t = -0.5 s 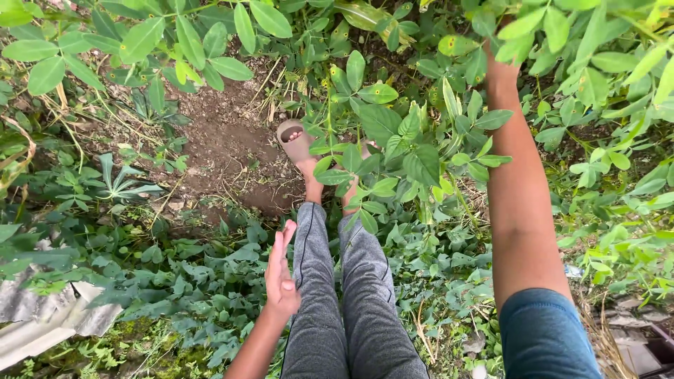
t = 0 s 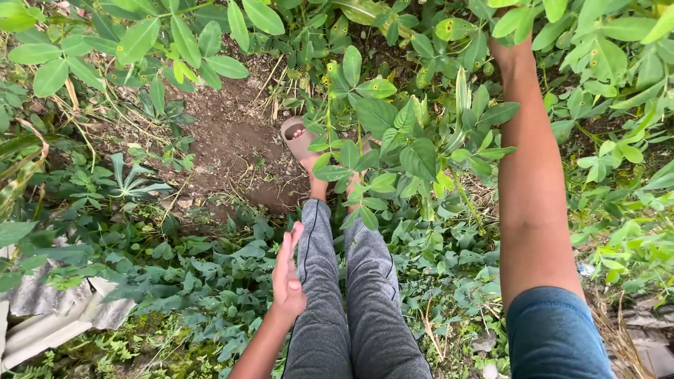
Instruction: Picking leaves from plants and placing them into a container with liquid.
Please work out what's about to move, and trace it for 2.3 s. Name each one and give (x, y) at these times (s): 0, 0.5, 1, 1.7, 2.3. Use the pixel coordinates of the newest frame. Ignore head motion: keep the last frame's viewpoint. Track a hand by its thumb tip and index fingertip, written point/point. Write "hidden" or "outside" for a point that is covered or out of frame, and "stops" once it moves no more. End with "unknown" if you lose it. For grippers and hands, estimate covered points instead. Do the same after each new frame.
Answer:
small dark cutting tool: hidden hidden (560, 129) outside outside
left hand: (295, 281)/(287, 231) (301, 297)/(294, 244) outside/(324, 320) outside outside
right hand: (496, 17)/(496, 5) (503, 34)/(515, 16) (574, 146)/(560, 139) outside outside

